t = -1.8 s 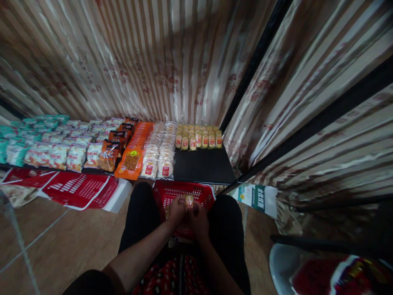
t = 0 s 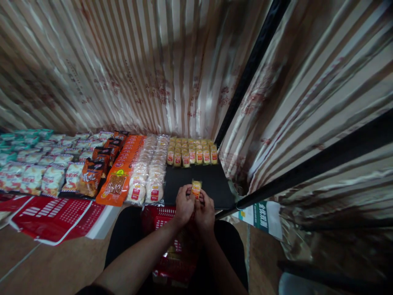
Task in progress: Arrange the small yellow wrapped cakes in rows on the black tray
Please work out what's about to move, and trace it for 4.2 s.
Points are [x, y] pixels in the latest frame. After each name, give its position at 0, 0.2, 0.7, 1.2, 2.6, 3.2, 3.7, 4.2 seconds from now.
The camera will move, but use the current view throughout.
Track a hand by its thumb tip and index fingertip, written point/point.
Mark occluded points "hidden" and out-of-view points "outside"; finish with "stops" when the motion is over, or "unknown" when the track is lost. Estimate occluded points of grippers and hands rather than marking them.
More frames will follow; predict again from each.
small yellow wrapped cake: [196, 189] [197, 184] [198, 175] [198, 168] [196, 158] stops
left hand: [191, 195]/[194, 187] [193, 190]/[195, 183] [195, 182]/[197, 175] [194, 177]/[197, 172] [195, 167]/[197, 163] [192, 168]/[194, 164] [191, 168]/[195, 165] [194, 176]/[197, 174]
right hand: [198, 198]/[199, 190] [199, 194]/[200, 186] [200, 184]/[201, 176] [200, 177]/[201, 169] [197, 167]/[199, 160] [196, 168]/[198, 160] [197, 170]/[198, 161] [198, 177]/[198, 169]

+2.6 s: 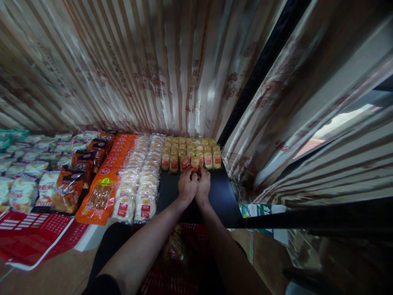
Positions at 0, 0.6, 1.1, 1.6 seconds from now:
left hand: [194, 175]/[195, 169] [189, 176]/[192, 171] [189, 176]/[193, 172] [192, 187]/[197, 184]
right hand: [196, 175]/[199, 165] [195, 176]/[197, 165] [196, 177]/[197, 167] [198, 187]/[197, 176]

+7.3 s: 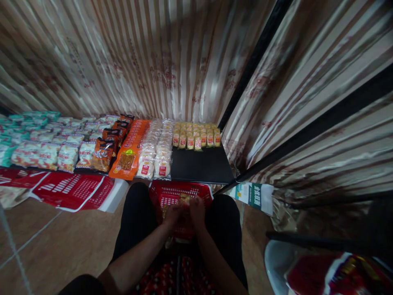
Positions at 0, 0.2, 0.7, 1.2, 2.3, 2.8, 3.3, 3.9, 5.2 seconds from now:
small yellow wrapped cake: [185, 199] [186, 199] [194, 195] [195, 192] [202, 178] [206, 172] [209, 163] [211, 157] [209, 143]
left hand: [185, 207]/[184, 212] [187, 208]/[185, 212] [192, 204]/[190, 203] [192, 201]/[191, 199] [193, 184]/[198, 183] [196, 177]/[201, 176] [202, 170]/[206, 167] [205, 165]/[208, 161] [206, 151]/[207, 148]
right hand: [192, 199]/[192, 197] [193, 198]/[194, 195] [198, 197]/[197, 194] [200, 195]/[198, 189] [206, 184]/[205, 178] [209, 177]/[209, 171] [211, 169]/[212, 163] [212, 163]/[213, 158] [210, 150]/[211, 145]

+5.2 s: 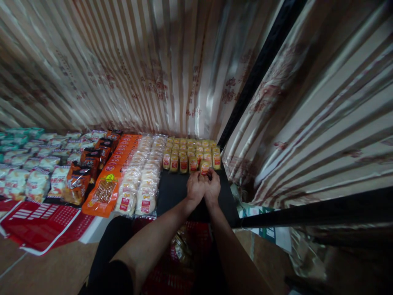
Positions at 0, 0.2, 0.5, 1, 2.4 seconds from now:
right hand: [206, 176]/[208, 169] [205, 175]/[208, 168] [205, 176]/[207, 167] [206, 176]/[203, 169] [202, 183]/[200, 174]

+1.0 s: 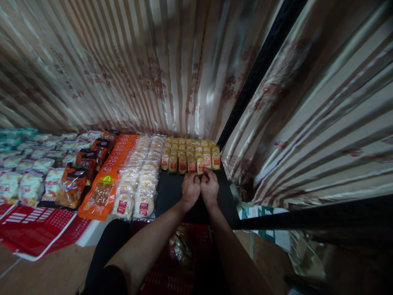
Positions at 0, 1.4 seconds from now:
right hand: [206, 177]/[203, 169] [202, 184]/[200, 175]

